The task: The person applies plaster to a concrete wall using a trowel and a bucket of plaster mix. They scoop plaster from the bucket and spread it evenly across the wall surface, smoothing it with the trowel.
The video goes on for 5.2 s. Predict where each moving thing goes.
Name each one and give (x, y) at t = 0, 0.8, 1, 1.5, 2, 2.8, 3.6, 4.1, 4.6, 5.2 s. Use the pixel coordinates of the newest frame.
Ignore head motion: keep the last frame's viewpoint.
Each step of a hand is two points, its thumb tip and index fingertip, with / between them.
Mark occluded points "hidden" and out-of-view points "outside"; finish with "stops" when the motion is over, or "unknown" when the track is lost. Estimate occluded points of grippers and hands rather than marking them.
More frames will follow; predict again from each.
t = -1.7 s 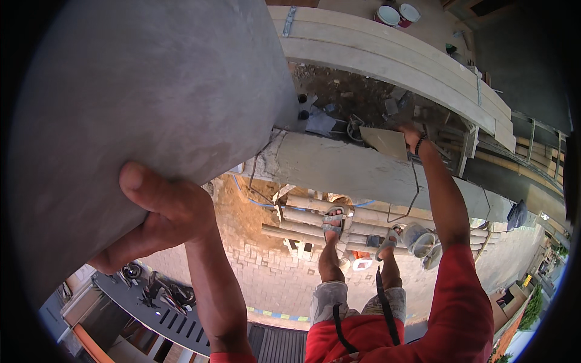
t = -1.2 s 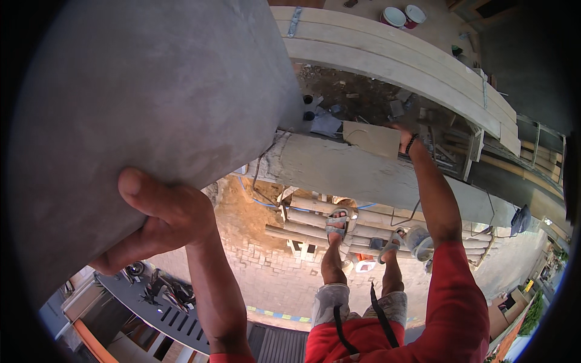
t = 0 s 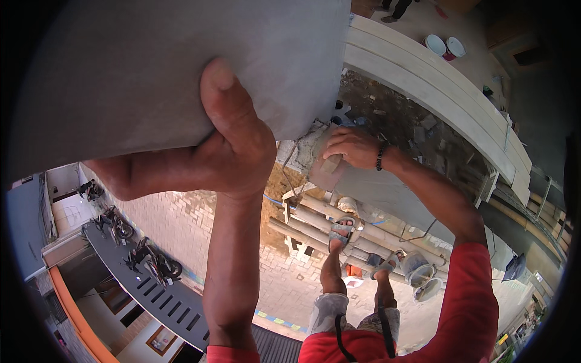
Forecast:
rectangular plastering trowel: (330, 165) (333, 150) (358, 125) (362, 165) (319, 155) (336, 175) (393, 190) (384, 184) (376, 203) (431, 168)
left hand: (220, 61)/(86, 121) (224, 70)/(86, 110) (216, 68)/(83, 130) (223, 63)/(76, 130) (224, 54)/(78, 113) (229, 55)/(82, 114) (218, 61)/(86, 114) (212, 54)/(93, 109) (205, 54)/(96, 110) (215, 55)/(94, 107)
right hand: (347, 153)/(329, 154) (349, 137)/(332, 137) (374, 118)/(357, 113) (365, 172)/(378, 156) (315, 162)/(325, 144) (327, 187)/(338, 166) (383, 194)/(395, 178) (378, 189)/(389, 174) (380, 215)/(392, 197) (442, 167)/(433, 154)

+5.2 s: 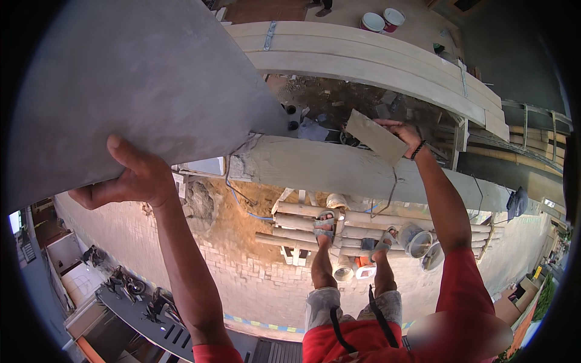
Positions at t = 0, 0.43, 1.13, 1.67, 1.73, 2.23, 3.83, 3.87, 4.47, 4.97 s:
rectangular plastering trowel: (376, 138) (342, 136) (372, 135) (347, 208) (346, 200) (347, 178) (347, 196) (341, 193) (347, 210) (315, 168)
right hand: (386, 133)/(374, 124) (344, 123)/(335, 123) (387, 128)/(370, 124) (347, 217)/(360, 194) (346, 208)/(359, 186) (343, 188)/(350, 168) (345, 202)/(358, 186) (341, 197)/(353, 182) (349, 217)/(359, 201) (317, 172)/(325, 156)

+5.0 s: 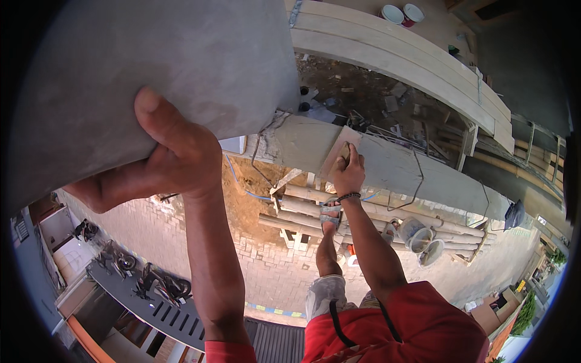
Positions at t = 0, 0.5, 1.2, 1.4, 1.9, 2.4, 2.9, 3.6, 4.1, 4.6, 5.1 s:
rectangular plastering trowel: (340, 154) (334, 160) (309, 143) (298, 142) (353, 154) (301, 144) (381, 172) (336, 106) (329, 109) (380, 116) (444, 185)
left hand: (155, 86)/(56, 152) (148, 86)/(56, 161) (157, 86)/(57, 168) (160, 69)/(67, 153) (163, 78)/(64, 144) (163, 80)/(64, 146) (154, 80)/(62, 146) (151, 80)/(57, 147) (141, 89)/(60, 151) (143, 67)/(59, 146) (114, 91)/(64, 155)
right hand: (342, 159)/(352, 143) (339, 169)/(341, 149) (306, 149)/(307, 127) (290, 148)/(295, 127) (348, 158)/(353, 140) (293, 152)/(296, 133) (377, 177)/(385, 157) (340, 101)/(328, 95) (332, 103)/(320, 98) (392, 110)/(375, 101) (450, 193)/(451, 175)

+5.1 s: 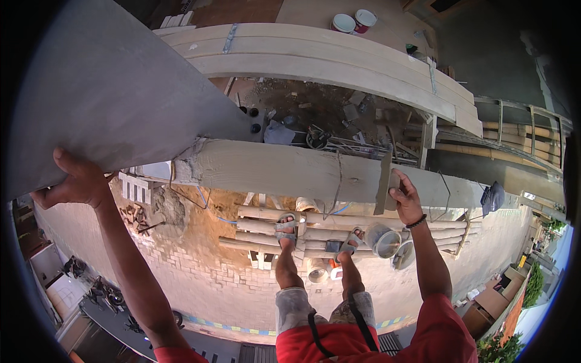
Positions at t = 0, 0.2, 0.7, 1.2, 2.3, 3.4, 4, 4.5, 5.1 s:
rectangular plastering trowel: (385, 183) (373, 191) (354, 207) (365, 196) (365, 176) (352, 175) (390, 143) (358, 180) (364, 225)
right hand: (392, 191)/(393, 171) (372, 201)/(384, 183) (352, 220)/(355, 203) (372, 209)/(360, 198) (362, 185)/(366, 167) (352, 172)/(351, 160) (388, 136)/(390, 128) (357, 185)/(364, 169) (361, 231)/(370, 215)

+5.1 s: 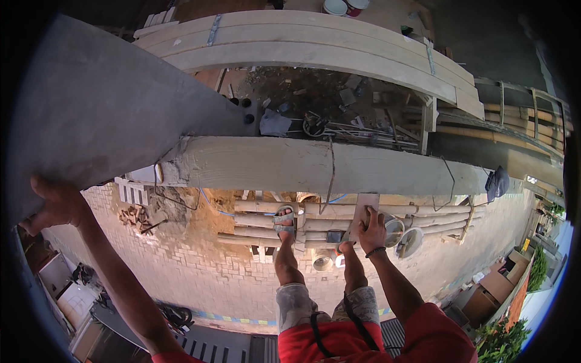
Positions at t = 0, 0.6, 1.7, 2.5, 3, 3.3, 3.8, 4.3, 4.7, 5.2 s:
rectangular plastering trowel: (364, 217) (356, 163) (420, 180) (401, 174) (436, 161) (429, 148) (390, 140) (402, 168) (379, 230) (363, 213)
left hand: (39, 169)/(28, 214) (38, 163)/(26, 210) (34, 166)/(24, 204) (33, 169)/(25, 207) (36, 167)/(25, 206) (37, 168)/(26, 208) (35, 175)/(25, 216) (37, 166)/(26, 209) (42, 153)/(27, 199) (37, 156)/(23, 197)
right hand: (360, 223)/(370, 206) (352, 169)/(357, 151) (421, 187)/(427, 172) (404, 178)/(411, 166) (445, 154)/(441, 150) (433, 137)/(430, 139) (392, 127)/(387, 127) (414, 173)/(404, 157) (373, 237)/(372, 229) (373, 224)/(364, 216)

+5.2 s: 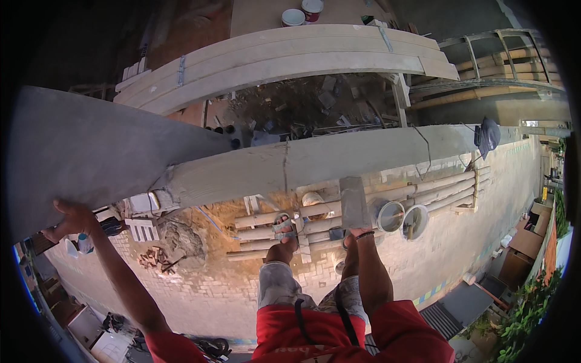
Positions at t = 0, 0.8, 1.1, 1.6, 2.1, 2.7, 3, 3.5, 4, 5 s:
rectangular plastering trowel: (354, 202) (363, 196) (356, 165) (309, 147) (296, 154) (260, 95) (300, 129) (297, 163) (292, 172) (268, 177)
left hand: (56, 191)/(46, 224) (306, 210)/(282, 193) (340, 200)/(320, 180) (344, 233)/(326, 216) (302, 259)/(279, 247) (278, 266)/(255, 259) (273, 269)/(250, 263) (273, 270)/(250, 263) (268, 271)/(246, 263) (233, 275)/(213, 267)
right hand: (366, 211)/(356, 205) (387, 204)/(371, 195) (380, 177)/(363, 162) (303, 152)/(302, 133) (299, 158)/(295, 139) (266, 97)/(264, 78) (305, 141)/(314, 117) (300, 172)/(301, 152) (299, 186)/(303, 165) (267, 189)/(268, 170)

